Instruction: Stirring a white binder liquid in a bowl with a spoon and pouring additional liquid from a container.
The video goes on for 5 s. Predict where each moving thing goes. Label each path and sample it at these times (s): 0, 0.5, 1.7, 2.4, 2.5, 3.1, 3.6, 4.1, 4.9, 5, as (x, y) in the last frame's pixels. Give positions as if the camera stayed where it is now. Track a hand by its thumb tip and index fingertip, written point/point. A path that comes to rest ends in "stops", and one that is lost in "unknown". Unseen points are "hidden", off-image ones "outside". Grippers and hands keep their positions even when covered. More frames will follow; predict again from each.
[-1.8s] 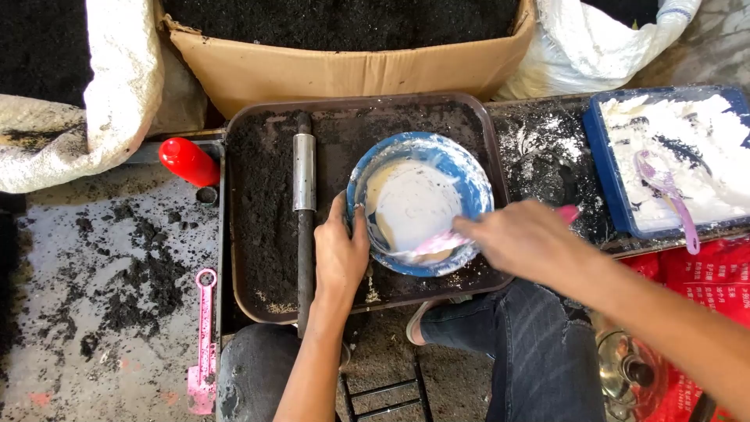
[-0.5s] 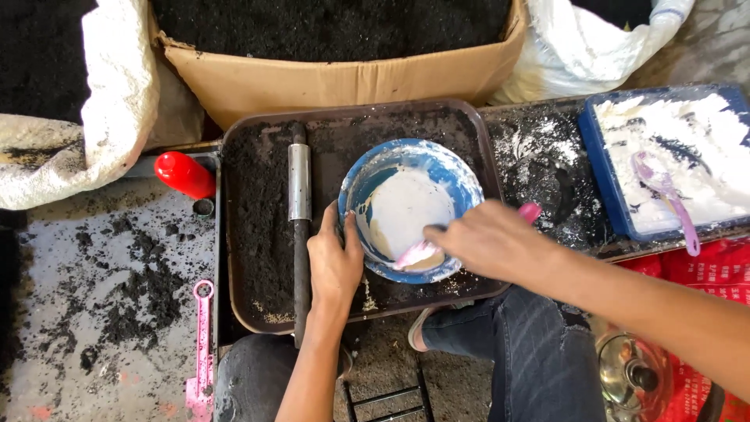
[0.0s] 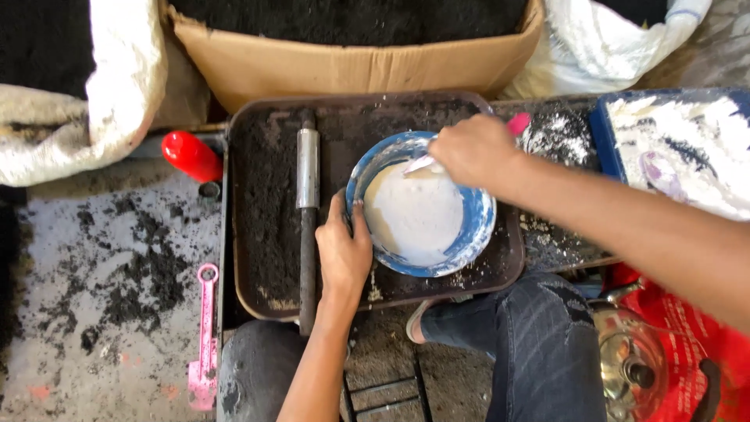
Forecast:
round blue bowl: (421, 204) (423, 215) (425, 209) (422, 212) (424, 213) (425, 225) (427, 223) (427, 218) (428, 207) (430, 203)
large pink plastic spoon: (428, 162) (443, 225) (428, 184) (444, 218) (427, 180) (467, 221) (440, 248) (441, 196) (419, 220) (420, 226)
left hand: (354, 207)/(350, 193) (356, 210)/(355, 194) (363, 203)/(360, 189) (359, 207)/(354, 189) (361, 208)/(354, 189) (356, 209)/(357, 197) (361, 209)/(360, 196) (360, 203)/(360, 195) (387, 225)/(358, 221) (384, 219)/(358, 217)
right hand: (457, 157)/(467, 169) (446, 237)/(463, 241) (436, 205)/(438, 200) (483, 203)/(462, 207) (466, 169)/(450, 166) (489, 225)/(504, 235) (450, 258)/(455, 265) (464, 214)/(453, 208) (429, 234)/(430, 239) (441, 237)/(435, 235)

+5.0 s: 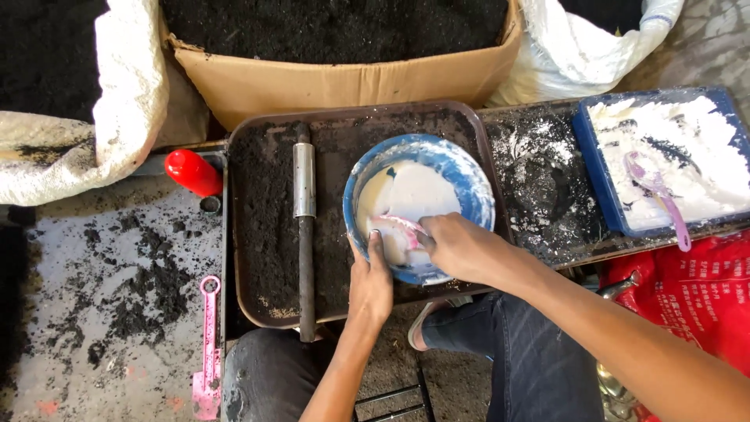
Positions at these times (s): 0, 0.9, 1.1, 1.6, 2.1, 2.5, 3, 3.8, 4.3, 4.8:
round blue bowl: (418, 209) (401, 205) (398, 204) (387, 196) (387, 195) (391, 196) (388, 201) (393, 198) (396, 202) (404, 197)
large pink plastic spoon: (411, 231) (385, 210) (396, 239) (415, 160) (389, 222) (418, 176) (375, 189) (396, 150) (402, 223) (413, 159)
left hand: (375, 224)/(351, 224) (349, 199)/(337, 195) (344, 197)/(333, 197) (339, 208)/(321, 194) (332, 212)/(318, 200) (340, 209)/(327, 183) (337, 207)/(329, 185) (341, 207)/(332, 180) (339, 217)/(329, 201) (348, 215)/(335, 190)
right hand: (430, 241)/(426, 240) (406, 220)/(399, 225) (415, 237)/(408, 238) (441, 173)/(433, 163) (410, 236)/(403, 232) (462, 176)/(450, 172) (393, 205)/(397, 202) (423, 150)/(420, 152) (422, 226)/(423, 231) (449, 146)/(433, 143)

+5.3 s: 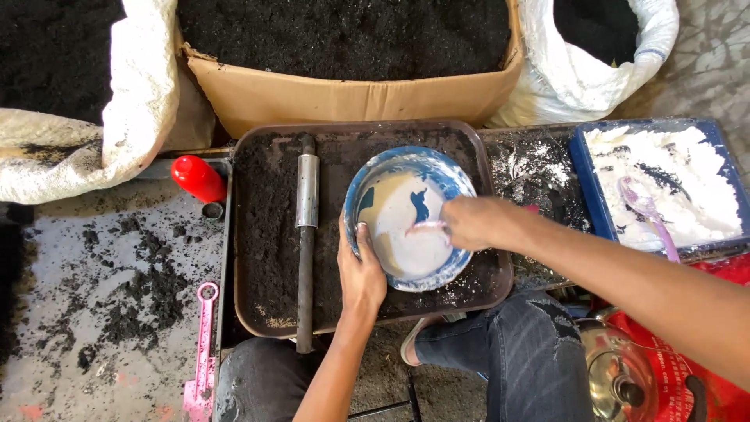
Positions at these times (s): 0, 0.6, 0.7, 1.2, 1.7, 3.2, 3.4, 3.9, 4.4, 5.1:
large pink plastic spoon: (436, 226) (423, 217) (433, 202) (469, 159) (428, 178) (427, 239) (414, 248) (446, 169) (406, 226) (433, 176)
right hand: (454, 235)/(460, 236) (420, 232)/(434, 237) (437, 214)/(446, 223) (485, 168)/(493, 147) (450, 197)/(444, 186) (437, 240)/(428, 237) (438, 254)/(421, 244) (485, 175)/(469, 168) (422, 246)/(416, 238) (465, 185)/(450, 176)

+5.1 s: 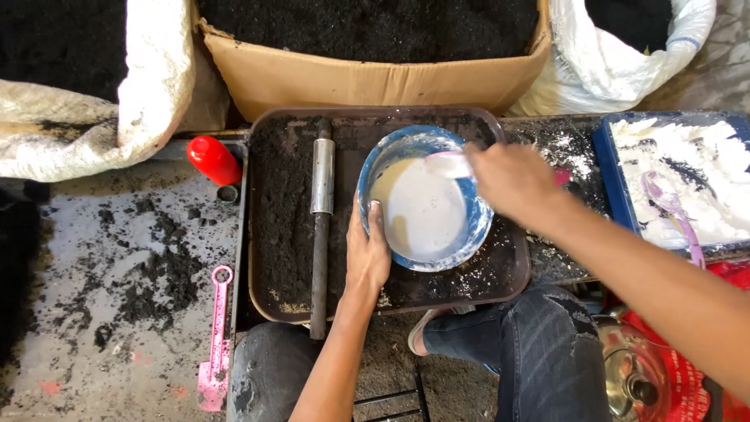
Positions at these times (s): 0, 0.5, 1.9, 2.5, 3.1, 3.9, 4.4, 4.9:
round blue bowl: (425, 198) (423, 203) (431, 207) (431, 212) (441, 225) (440, 215) (443, 216) (439, 224)
large pink plastic spoon: (456, 164) (407, 213) (437, 243) (451, 184) (447, 250) (532, 145) (484, 181) (480, 226)
left hand: (375, 202)/(360, 186) (366, 202)/(357, 188) (375, 196)/(364, 180) (372, 211)/(364, 192) (383, 212)/(376, 193) (382, 204)/(376, 188) (395, 213)/(378, 185) (386, 215)/(370, 189)
right hand: (489, 175)/(473, 165) (427, 215)/(416, 213) (473, 235)/(456, 239) (480, 187)/(483, 192) (456, 262)/(467, 263) (541, 163)/(550, 178) (519, 190)/(502, 177) (502, 223)/(497, 227)

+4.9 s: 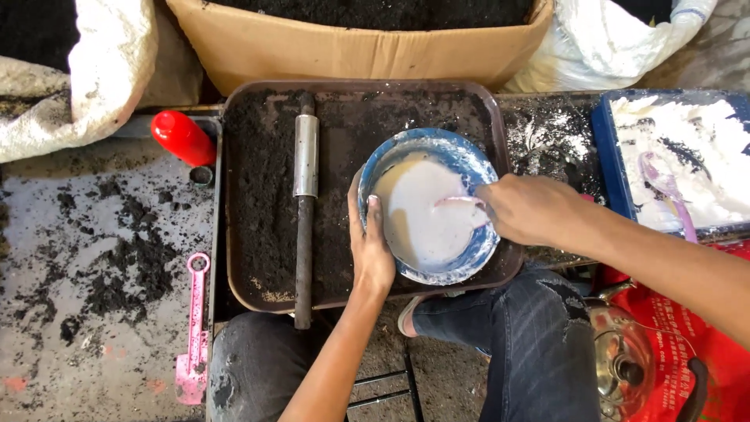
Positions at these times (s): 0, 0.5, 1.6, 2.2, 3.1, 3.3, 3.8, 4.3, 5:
round blue bowl: (429, 206) (429, 203) (425, 190) (424, 190) (418, 185) (419, 186) (416, 178) (423, 183) (421, 184)
large pink plastic spoon: (472, 207) (433, 229) (506, 148) (558, 94) (444, 165) (426, 177) (444, 210) (442, 156) (463, 206)
left hand: (372, 197)/(355, 169) (368, 207)/(356, 187) (363, 193)/(346, 179) (362, 189)/(350, 173) (363, 193)/(347, 171) (364, 189)/(348, 170) (355, 181)/(343, 160) (372, 181)/(353, 165) (361, 177)/(350, 157)
right hand: (496, 204)/(490, 209) (441, 241)/(442, 244) (521, 164)/(530, 132) (613, 108)/(589, 85) (462, 184)/(462, 182) (450, 193)/(438, 187) (489, 203)/(455, 193) (464, 175)/(455, 163) (508, 201)/(474, 193)

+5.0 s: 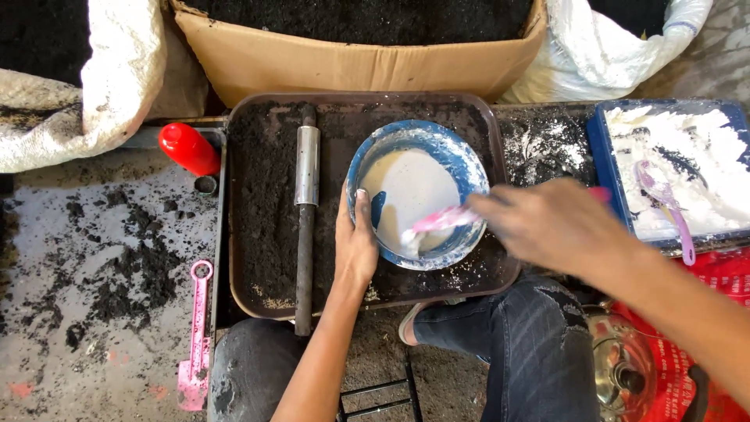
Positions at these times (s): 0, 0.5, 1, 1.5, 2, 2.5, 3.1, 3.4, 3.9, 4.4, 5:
round blue bowl: (418, 195) (416, 198) (415, 195) (417, 193) (412, 193) (413, 195) (413, 196) (413, 196) (419, 213) (426, 209) (426, 207)
large pink plastic spoon: (459, 216) (455, 157) (405, 206) (470, 200) (443, 160) (402, 216) (528, 178) (458, 160) (454, 215) (428, 235) (516, 153)
left hand: (361, 188)/(350, 169) (360, 194)/(349, 174) (359, 191)/(345, 176) (360, 191)/(351, 171) (360, 190)/(346, 174) (355, 191)/(346, 169) (355, 189)/(351, 170) (359, 188)/(344, 172) (363, 196)/(354, 172) (368, 195)/(358, 179) (365, 198)/(357, 183)
right hand: (503, 211)/(470, 203) (484, 173)/(467, 153) (434, 220)/(412, 203) (534, 188)/(481, 190) (469, 180)/(460, 165) (431, 232)/(416, 214) (576, 168)/(553, 167) (492, 161)/(469, 153) (477, 220)/(474, 222) (435, 244)/(442, 238) (530, 174)/(541, 197)

